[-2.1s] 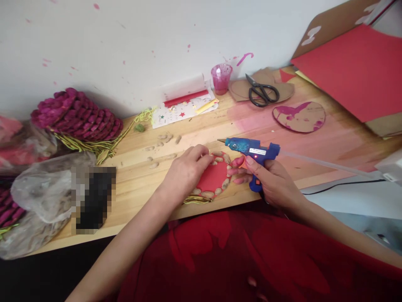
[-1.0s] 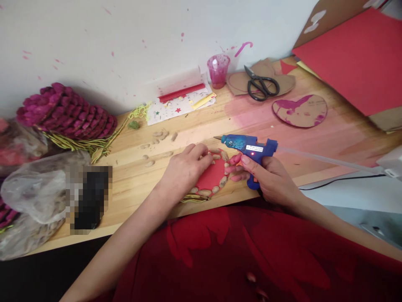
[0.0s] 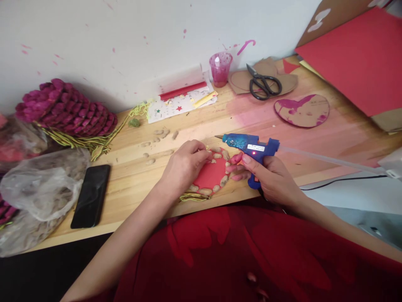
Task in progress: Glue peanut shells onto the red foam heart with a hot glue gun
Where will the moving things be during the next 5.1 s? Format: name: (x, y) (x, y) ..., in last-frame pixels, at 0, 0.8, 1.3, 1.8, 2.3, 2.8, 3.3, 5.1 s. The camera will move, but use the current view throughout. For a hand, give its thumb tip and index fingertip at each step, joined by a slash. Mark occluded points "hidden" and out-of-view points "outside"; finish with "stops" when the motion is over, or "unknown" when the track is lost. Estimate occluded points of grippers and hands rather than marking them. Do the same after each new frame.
blue hot glue gun: (252, 148) (250, 147) (251, 149) (252, 148) (252, 148) (256, 153) (260, 154) hidden
left hand: (208, 157)/(212, 159) (208, 156)/(211, 160) (190, 168)/(206, 158) (207, 177)/(216, 163) (213, 183)/(216, 163) (219, 186)/(216, 165) (221, 188)/(217, 166) (221, 188)/(215, 169)
right hand: (240, 155)/(235, 161) (239, 156)/(233, 159) (240, 157)/(233, 159) (240, 157)/(232, 161) (240, 158)/(234, 161) (245, 161)/(238, 164) (250, 161)/(243, 166) unknown

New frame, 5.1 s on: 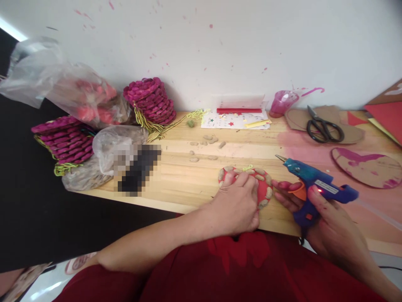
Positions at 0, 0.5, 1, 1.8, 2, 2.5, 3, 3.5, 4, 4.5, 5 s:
blue hot glue gun: hidden (318, 183) (317, 183) (318, 183) (317, 181) (318, 181) (318, 182) (321, 183) (325, 185) (324, 186) (315, 211)
peanut shell: (194, 143) (194, 143) (194, 143) (194, 143) (194, 143) (194, 144) (193, 144) (193, 144) (216, 160) (227, 173) (237, 185)
left hand: (259, 210)/(255, 189) (260, 210)/(256, 189) (260, 210)/(254, 192) (261, 211)/(257, 191) (269, 217)/(260, 186) (187, 141)/(191, 141) (192, 143)/(194, 143) (191, 143)/(192, 144) (217, 164)/(211, 160) (230, 177)/(223, 177) (240, 188)/(233, 187)

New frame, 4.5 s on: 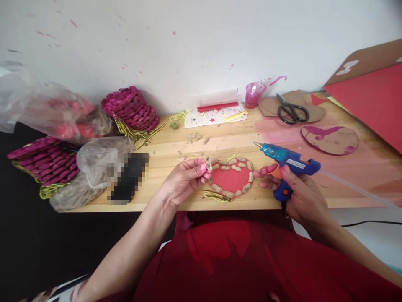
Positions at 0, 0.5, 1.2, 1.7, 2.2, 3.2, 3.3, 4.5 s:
blue hot glue gun: (289, 160) (280, 181) (277, 188) (276, 188) (276, 187) (273, 195) (273, 196) (274, 193)
peanut shell: (208, 164) (218, 173) (221, 179) (220, 180) (220, 179) (215, 172) stops
left hand: (211, 167)/(206, 168) (220, 175)/(216, 176) (223, 181)/(218, 179) (222, 181)/(218, 179) (221, 181)/(217, 179) (216, 176)/(212, 175) stops
right hand: (278, 165)/(272, 168) (275, 194)/(266, 207) (268, 201)/(263, 212) (267, 200)/(262, 211) (267, 198)/(264, 212) (264, 209)/(260, 216) (264, 209)/(261, 217) (263, 205)/(261, 215)

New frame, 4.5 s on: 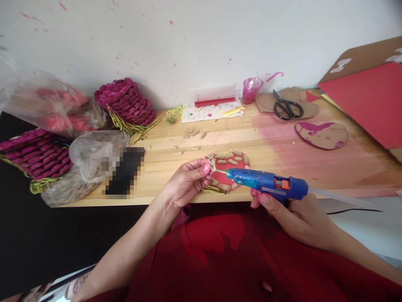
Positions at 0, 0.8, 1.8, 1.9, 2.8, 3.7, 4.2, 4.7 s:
blue hot glue gun: (268, 183) (272, 168) (271, 151) stops
left hand: (214, 168)/(210, 167) (210, 160)/(206, 158) (213, 166)/(216, 167) (212, 166)/(216, 168) (209, 163)/(216, 162) (213, 164)/(215, 166) (212, 165)/(215, 169) (205, 163)/(215, 159)
right hand: (258, 195)/(256, 204) (263, 175)/(259, 189) (263, 154)/(256, 162) stops

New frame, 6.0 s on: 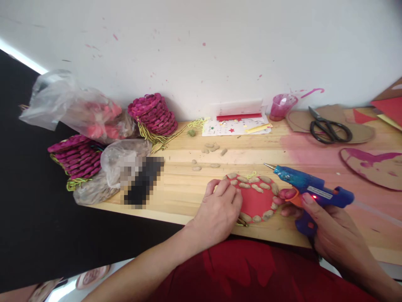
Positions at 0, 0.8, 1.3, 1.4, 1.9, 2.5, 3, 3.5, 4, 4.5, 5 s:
blue hot glue gun: (312, 190) (311, 188) (309, 184) (306, 183) (302, 180) (298, 179) (297, 179) (297, 180) (302, 182) stops
left hand: (233, 204)/(239, 197) (234, 202)/(239, 194) (228, 201)/(238, 193) (226, 199)/(237, 190) (205, 164)/(209, 165) (210, 160)/(213, 164) (207, 159)/(210, 161) (210, 160)/(213, 165) stops
right hand: (296, 193)/(291, 201) (296, 192)/(290, 195) (295, 190)/(292, 189) (293, 187)/(290, 189) (297, 183)/(287, 189) (291, 183)/(283, 189) (290, 183)/(281, 188) (292, 183)/(285, 192) (295, 185)/(286, 193) (294, 186)/(284, 191) (292, 186)/(284, 192)

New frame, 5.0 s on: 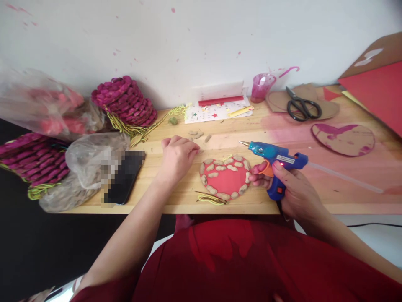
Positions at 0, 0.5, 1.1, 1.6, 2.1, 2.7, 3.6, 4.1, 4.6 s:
peanut shell: hidden hidden (191, 138) (191, 137) (192, 136) (188, 133) (182, 157) stops
peanut shell: (181, 157) (181, 157) (181, 157) (181, 157) (181, 157) (181, 157) (181, 157) (187, 175) (196, 172)
left hand: (197, 149)/(198, 152) (206, 183)/(209, 160) (178, 141)/(182, 141) (188, 131)/(192, 133) (189, 132)/(193, 135) (188, 133)/(185, 134) (171, 168)/(173, 166) (184, 173)/(186, 178) (192, 171)/(194, 174)

